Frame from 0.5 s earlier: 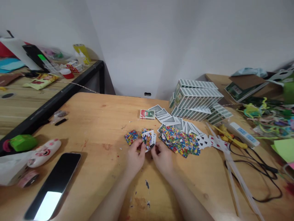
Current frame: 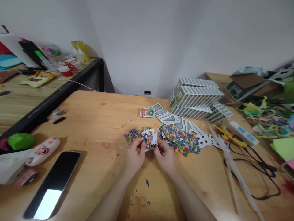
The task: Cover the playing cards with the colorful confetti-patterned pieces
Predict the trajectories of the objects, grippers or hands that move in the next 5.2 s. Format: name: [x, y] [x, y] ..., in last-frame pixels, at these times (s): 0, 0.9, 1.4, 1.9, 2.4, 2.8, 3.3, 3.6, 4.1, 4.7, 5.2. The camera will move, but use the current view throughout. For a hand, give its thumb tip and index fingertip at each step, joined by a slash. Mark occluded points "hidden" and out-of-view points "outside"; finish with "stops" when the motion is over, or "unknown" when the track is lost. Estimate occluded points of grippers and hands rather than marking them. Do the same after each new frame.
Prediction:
queen of clubs playing cards with confetti-patterned backs: [150, 139] [154, 143] [155, 144] [158, 147] [154, 143] [154, 142] [156, 142] [156, 142] [156, 144] [150, 139] [154, 148]
left hand: [144, 143]/[144, 140] [149, 149]/[151, 148] [149, 150]/[151, 147] [152, 152]/[155, 147] [149, 148]/[150, 146] [148, 148]/[150, 146] [149, 149]/[153, 144] [150, 150]/[153, 145] [152, 151]/[154, 150] [145, 144]/[146, 143] [149, 148]/[148, 155]
right hand: [156, 147]/[154, 147] [158, 143]/[155, 142] [159, 143]/[157, 139] [162, 141]/[161, 146] [159, 144]/[156, 143] [157, 145]/[155, 140] [156, 146]/[153, 145] [158, 145]/[155, 142] [159, 146]/[158, 146] [157, 146]/[156, 147] [161, 143]/[156, 155]

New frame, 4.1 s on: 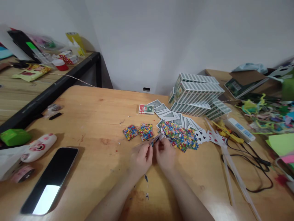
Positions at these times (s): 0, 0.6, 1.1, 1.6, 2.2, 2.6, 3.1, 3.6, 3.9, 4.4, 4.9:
queen of clubs playing cards with confetti-patterned backs: [155, 140] [149, 136] [153, 144] [152, 145] [146, 151] [144, 150] [146, 148] [149, 150] [149, 152] stops
left hand: [150, 147]/[153, 146] [144, 140]/[145, 139] [148, 144]/[147, 150] [148, 144]/[149, 150] [154, 147]/[154, 143] [153, 145]/[151, 146] [146, 139]/[147, 141] [147, 142]/[148, 145] [147, 142]/[148, 146] [146, 142]/[147, 144] [146, 141]/[147, 143]
right hand: [158, 142]/[157, 142] [156, 142]/[155, 143] [159, 140]/[154, 151] [157, 142]/[154, 149] [150, 148]/[146, 152] [148, 152]/[149, 159] [151, 145]/[149, 146] [152, 146]/[150, 148] [152, 148]/[151, 149] [154, 151]/[150, 148] [154, 152]/[149, 148]

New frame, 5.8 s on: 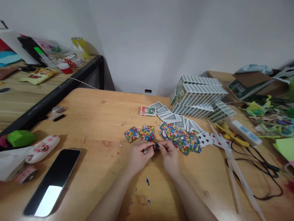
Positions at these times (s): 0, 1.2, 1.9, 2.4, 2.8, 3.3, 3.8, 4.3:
queen of clubs playing cards with confetti-patterned backs: [152, 148] [153, 146] [150, 157] [149, 156] [147, 154] [151, 138] [151, 141] [151, 142]
left hand: [152, 148]/[156, 146] [151, 148]/[154, 144] [149, 144]/[149, 147] [147, 142]/[147, 147] [145, 141]/[145, 145] [145, 139]/[145, 133] stops
right hand: [159, 145]/[158, 146] [159, 144]/[159, 144] [153, 151]/[150, 158] [155, 153]/[147, 157] [155, 150]/[147, 150] [158, 143]/[157, 133] [158, 145]/[158, 131] [157, 145]/[158, 132]

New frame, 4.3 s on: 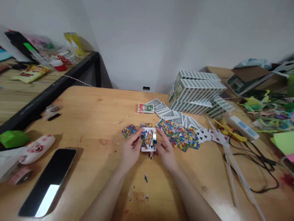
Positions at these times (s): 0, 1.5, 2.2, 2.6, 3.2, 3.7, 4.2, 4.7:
queen of clubs playing cards with confetti-patterned backs: [148, 139] [149, 138] [148, 138] [152, 144] [151, 142] [151, 142] [151, 144] [152, 147]
left hand: [142, 139]/[143, 129] [142, 138]/[143, 126] [143, 138]/[143, 128] [146, 140]/[147, 133] [145, 139]/[146, 129] [146, 139]/[146, 129] [145, 140]/[146, 132] [146, 140]/[147, 136]
right hand: [155, 143]/[156, 129] [155, 143]/[157, 128] [155, 143]/[157, 129] [157, 141]/[156, 132] [156, 139]/[156, 128] [156, 139]/[155, 128] [157, 139]/[154, 134] [157, 141]/[154, 137]

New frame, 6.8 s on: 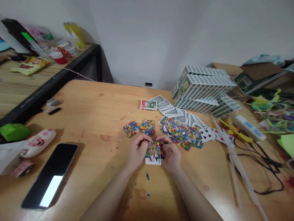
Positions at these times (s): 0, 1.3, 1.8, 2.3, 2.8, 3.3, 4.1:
queen of clubs playing cards with confetti-patterned backs: [153, 153] [146, 148] [152, 150] [153, 152] [150, 150] [152, 143] [157, 142]
left hand: [147, 142]/[152, 143] [150, 138]/[151, 140] [153, 140]/[155, 142] [154, 141]/[155, 143] [152, 138]/[153, 143] [151, 140]/[152, 138] [151, 147]/[158, 140]
right hand: [164, 143]/[159, 141] [151, 146]/[145, 148] [153, 143]/[147, 146] [155, 149]/[147, 148] [154, 153]/[146, 151] [159, 141]/[154, 140] [162, 142]/[156, 138]

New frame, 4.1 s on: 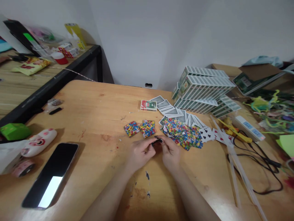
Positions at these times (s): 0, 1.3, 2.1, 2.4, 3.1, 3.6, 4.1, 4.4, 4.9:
queen of clubs playing cards with confetti-patterned backs: [157, 142] [154, 142] [151, 142] [151, 141] [154, 141] [157, 140] [154, 142] [155, 146] [153, 148]
left hand: [151, 147]/[158, 140] [151, 141]/[154, 141] [147, 138]/[151, 139] [146, 137]/[150, 139] [150, 141]/[155, 139] [152, 142]/[156, 141] [148, 138]/[151, 137] [151, 142]/[155, 141] [150, 141]/[153, 140]
right hand: [162, 142]/[156, 138] [157, 145]/[153, 141] [157, 147]/[150, 140] [158, 148]/[151, 140] [158, 144]/[152, 140] [157, 144]/[157, 135] [160, 145]/[155, 138] [159, 143]/[155, 144] [156, 144]/[153, 144]

